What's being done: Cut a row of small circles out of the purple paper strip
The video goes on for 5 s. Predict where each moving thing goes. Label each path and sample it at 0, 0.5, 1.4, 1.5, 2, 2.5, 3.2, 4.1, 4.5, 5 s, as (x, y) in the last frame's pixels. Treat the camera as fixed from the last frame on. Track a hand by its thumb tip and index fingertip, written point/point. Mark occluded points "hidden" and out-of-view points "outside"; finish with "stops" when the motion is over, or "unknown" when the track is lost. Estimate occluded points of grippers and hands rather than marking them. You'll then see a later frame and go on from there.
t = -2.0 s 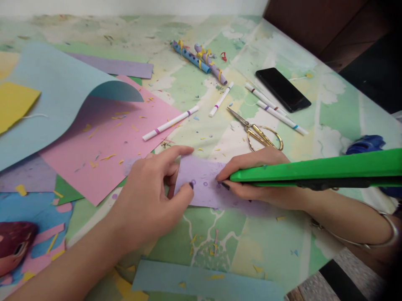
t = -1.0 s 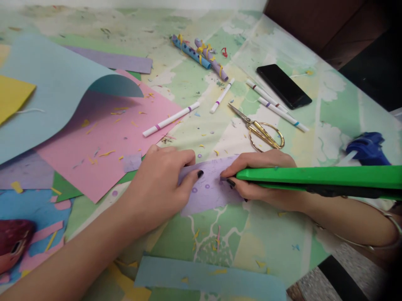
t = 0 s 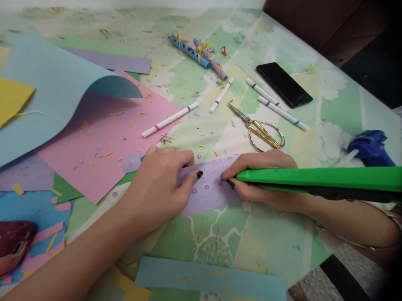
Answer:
purple paper strip with circles: (214, 183) (215, 188) (215, 188) (215, 188) (218, 188) (218, 187) (221, 188) (223, 186) (225, 188) (226, 190)
green utility knife: (323, 180) (326, 165) (326, 173) (326, 170) (328, 175) (326, 178) (331, 180) (328, 169) (331, 176) (336, 184)
left hand: (195, 170)/(185, 181) (206, 171)/(188, 189) (205, 170)/(194, 183) (205, 171)/(194, 183) (201, 174)/(189, 191) (206, 165)/(195, 180) (203, 168)/(195, 183) (197, 162)/(204, 151) (194, 165)/(203, 158) (193, 169)/(204, 164)

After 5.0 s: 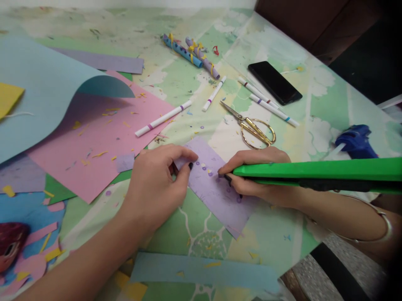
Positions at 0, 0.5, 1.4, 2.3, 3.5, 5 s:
purple paper strip with circles: (220, 185) (219, 184) (201, 160) (189, 158) (188, 157) (196, 147)
green utility knife: (320, 174) (323, 177) (341, 184) (299, 190) (294, 201) (275, 212)
left hand: (187, 165)/(197, 160) (188, 165)/(198, 161) (171, 134)/(154, 90) (197, 161)/(190, 136) (207, 166)/(191, 141) (185, 155)/(191, 163)
right hand: (233, 176)/(221, 176) (233, 177)/(222, 176) (236, 132)/(234, 131) (211, 155)/(218, 153) (216, 156)/(218, 160) (218, 165)/(222, 176)

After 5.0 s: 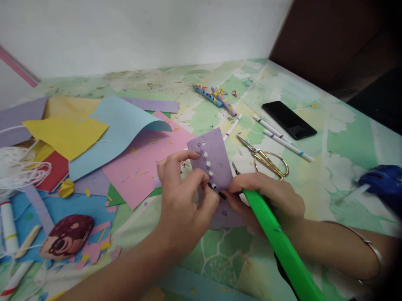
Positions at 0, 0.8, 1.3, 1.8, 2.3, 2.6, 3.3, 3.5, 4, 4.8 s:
purple paper strip with circles: (215, 178) (209, 175) (206, 175) (191, 169) (192, 214) (208, 190) (219, 185) (228, 178) (255, 170) (235, 187)
green utility knife: (278, 242) (294, 224) (298, 226) (320, 214) (320, 213) (318, 198) (302, 181) (292, 176) (307, 152) (283, 178)
left hand: (207, 183)/(211, 190) (218, 180)/(213, 164) (214, 182)/(211, 168) (196, 166)/(197, 156) (175, 156)/(236, 200) (218, 196)/(228, 186) (228, 202)/(224, 196) (235, 216)/(230, 214) (210, 196)/(198, 163) (207, 206)/(216, 185)
right hand: (232, 194)/(234, 205) (227, 181)/(236, 176) (228, 179)/(236, 174) (242, 162)/(242, 162) (228, 177)/(241, 165) (234, 167)/(244, 152) (238, 155)/(245, 143) (240, 151)/(245, 140) (257, 134)/(264, 127) (242, 150)/(245, 142)

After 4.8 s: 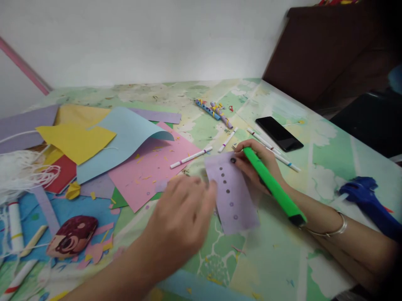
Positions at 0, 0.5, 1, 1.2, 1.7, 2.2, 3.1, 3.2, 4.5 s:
purple paper strip with circles: (230, 192) (224, 195) (224, 195) (224, 195) (217, 184) (213, 182) stops
green utility knife: (271, 185) (275, 188) (289, 184) (305, 172) (285, 176) (287, 175) (289, 177) stops
right hand: (236, 160)/(239, 153) (236, 158)/(238, 152) (242, 152)/(237, 150) (250, 150)/(233, 151) (226, 188)/(224, 187) stops

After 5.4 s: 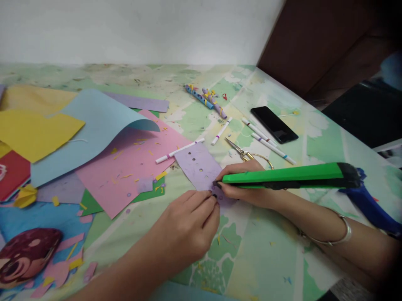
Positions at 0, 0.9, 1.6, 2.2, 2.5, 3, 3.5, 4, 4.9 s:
purple paper strip with circles: (206, 175) (203, 176) (200, 178) (198, 178) (199, 178) (200, 178) (200, 178) (196, 189) (198, 194)
green utility knife: (289, 177) (293, 180) (286, 176) (290, 176) (292, 181) (294, 183) (295, 183) (285, 173) (284, 171)
left hand: (218, 213)/(223, 207) (220, 214)/(224, 205) (223, 212)/(229, 203) (222, 213)/(228, 203) (220, 211)/(226, 202) (218, 213)/(226, 202) (220, 214)/(226, 203) (236, 214)/(239, 200) (236, 208)/(239, 197)

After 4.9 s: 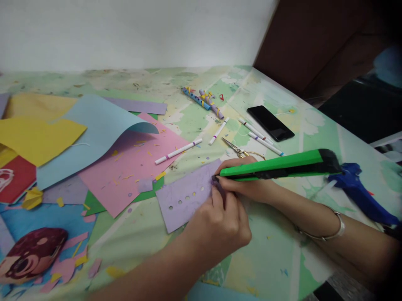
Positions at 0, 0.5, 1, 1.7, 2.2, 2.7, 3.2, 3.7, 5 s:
purple paper strip with circles: (196, 192) (198, 195) (198, 201) (200, 204) (199, 204) (199, 204) (209, 209) (215, 210) (222, 211)
green utility knife: (278, 167) (281, 171) (284, 169) (288, 175) (290, 175) (291, 178) (281, 165) (283, 168) (287, 174)
left hand: (233, 205)/(236, 194) (199, 173)/(198, 169) (199, 173)/(198, 177) (198, 176)/(196, 180) (197, 176)/(196, 180) (197, 176)/(196, 180) (205, 173)/(194, 181) (205, 172)/(195, 179) (202, 173)/(194, 183)

